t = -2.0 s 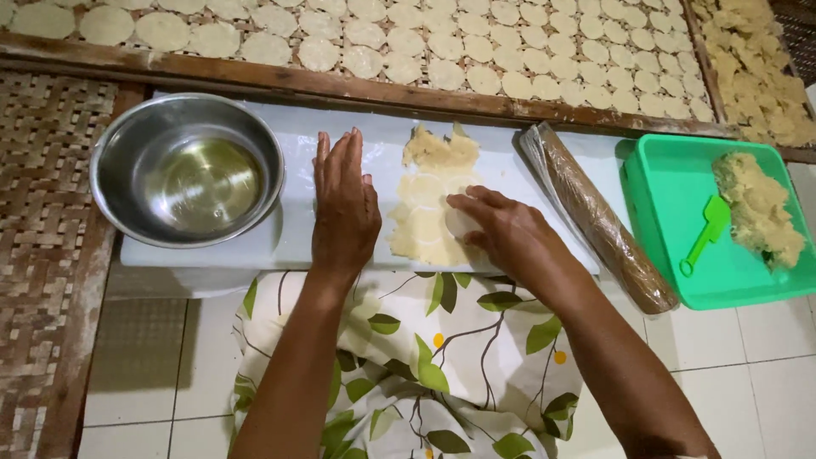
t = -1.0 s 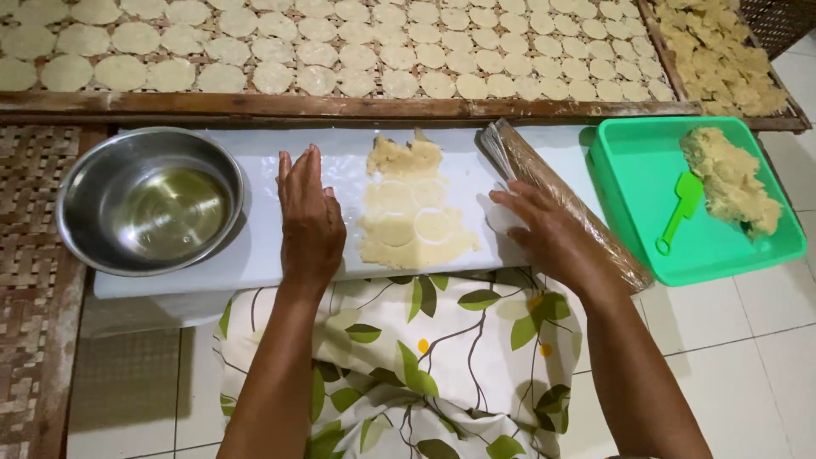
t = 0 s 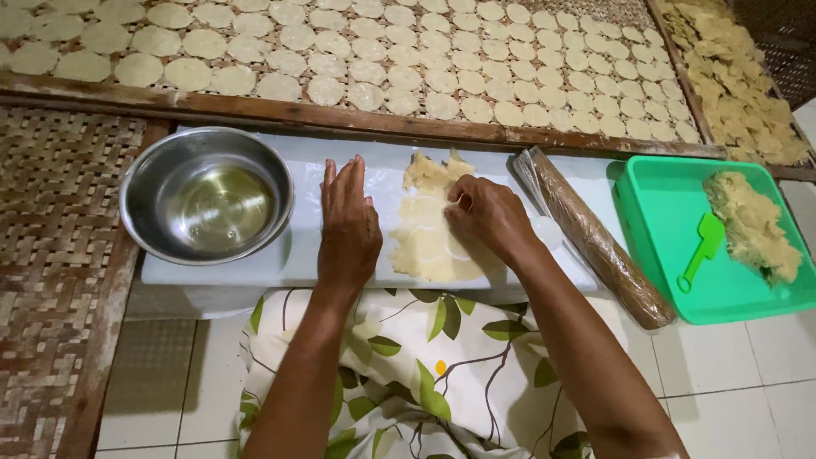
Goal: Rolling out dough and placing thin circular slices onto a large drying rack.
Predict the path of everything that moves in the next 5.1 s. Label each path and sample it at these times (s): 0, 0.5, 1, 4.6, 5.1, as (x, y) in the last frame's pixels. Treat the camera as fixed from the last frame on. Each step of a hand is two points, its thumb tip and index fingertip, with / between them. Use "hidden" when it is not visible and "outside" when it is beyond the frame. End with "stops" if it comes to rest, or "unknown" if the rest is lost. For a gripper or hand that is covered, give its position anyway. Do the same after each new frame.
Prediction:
thin round dough slice: (450, 210) (453, 209) (451, 208) (519, 4) (512, 23)
right hand: (454, 216)/(454, 204) (466, 211)/(458, 197) (454, 218)/(453, 197) outside (538, 17)/outside

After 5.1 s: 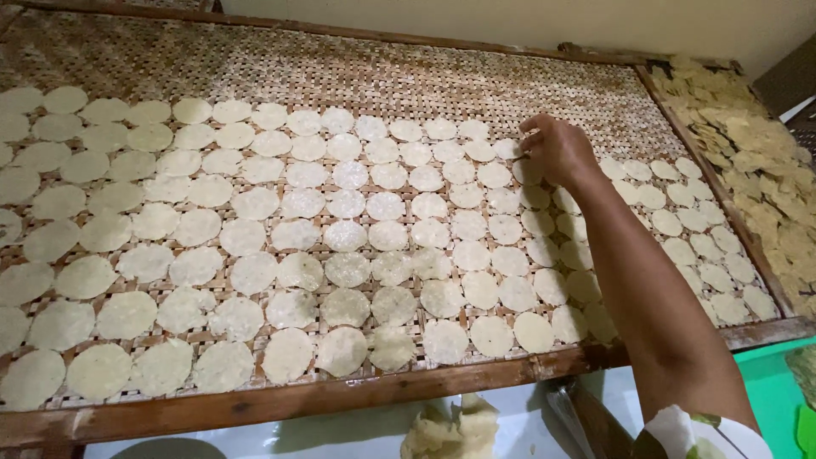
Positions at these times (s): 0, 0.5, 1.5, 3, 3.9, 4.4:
right hand: (535, 154)/(521, 133) (564, 190)/(544, 161) outside outside outside outside

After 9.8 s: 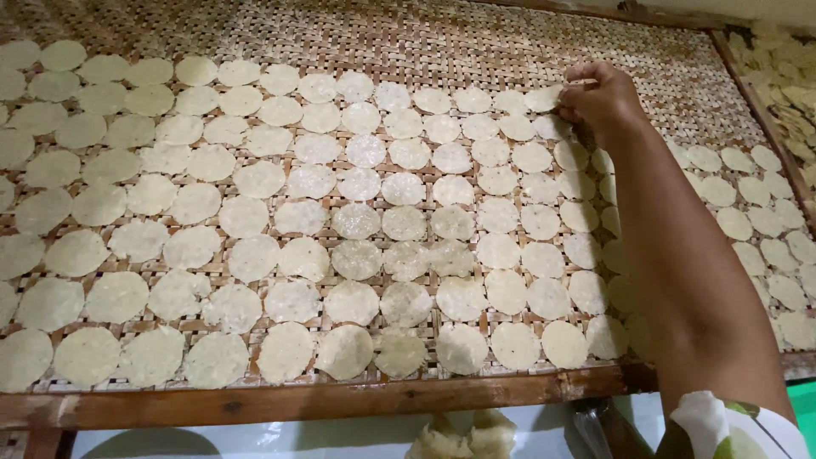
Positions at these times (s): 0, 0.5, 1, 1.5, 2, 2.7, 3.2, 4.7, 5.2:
thin round dough slice: (544, 98) (546, 102) (543, 129) stops
right hand: (564, 92)/(568, 79) (563, 91)/(565, 80) (586, 131)/(575, 91) (686, 320)/(663, 316) outside outside outside outside outside

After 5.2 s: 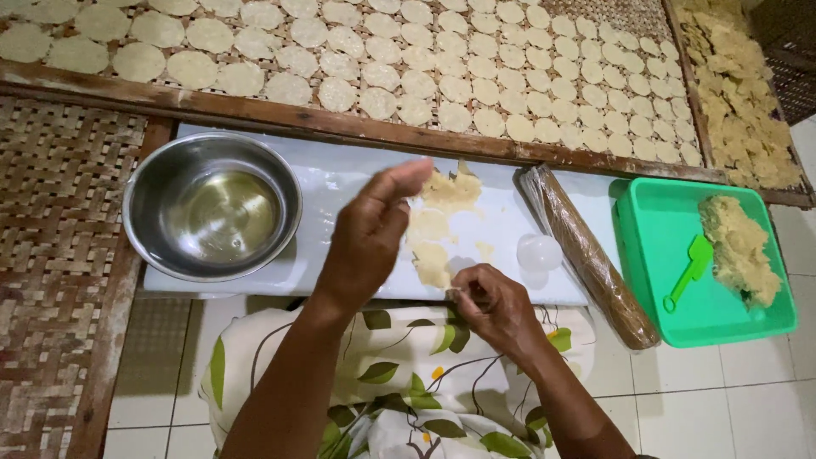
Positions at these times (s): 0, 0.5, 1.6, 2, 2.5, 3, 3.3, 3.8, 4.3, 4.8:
flat dough scrap: (454, 288) (468, 282) (500, 270) (491, 273) (475, 278) (475, 278) (475, 278) (475, 278) (475, 278) hidden
small dough trimming: (422, 274) (419, 246) (417, 228) hidden hidden hidden hidden hidden hidden hidden
left hand: (406, 211)/(431, 166) (437, 277)/(444, 272) (402, 223)/(407, 217) (413, 224)/(426, 200) (407, 221)/(416, 196) stops
right hand: (459, 296)/(459, 292) (469, 285)/(468, 281) (491, 245)/(492, 245) (467, 253)/(467, 245) (478, 228)/(485, 215) (462, 199)/(464, 203) (498, 224)/(484, 212) (452, 278)/(457, 266) (431, 265)/(430, 259) (449, 266)/(432, 231)

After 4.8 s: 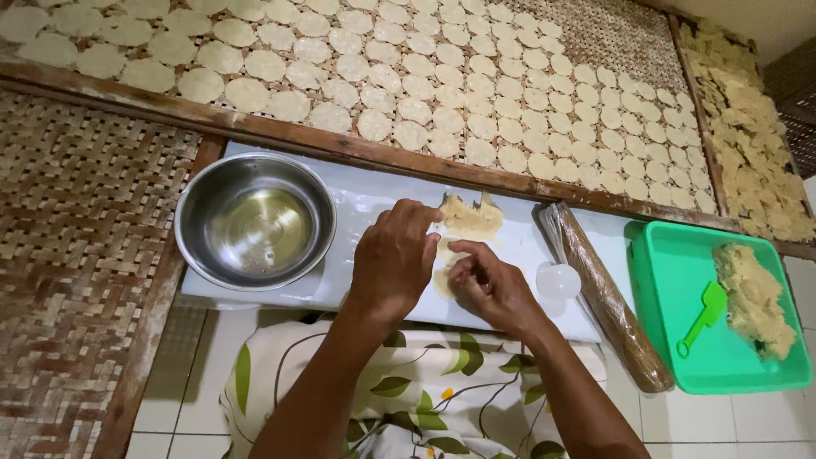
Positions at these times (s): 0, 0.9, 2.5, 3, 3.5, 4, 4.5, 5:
thin round dough slice: (446, 280) (460, 265) (604, 31) (602, 37) (585, 42) stops
right hand: (465, 285)/(450, 250) (479, 279)/(470, 243) (607, 49)/(614, 31) (606, 59)/(601, 44) (610, 87)/(605, 54) (588, 152)/(586, 125) (505, 256)/(494, 221) (488, 263)/(478, 231)

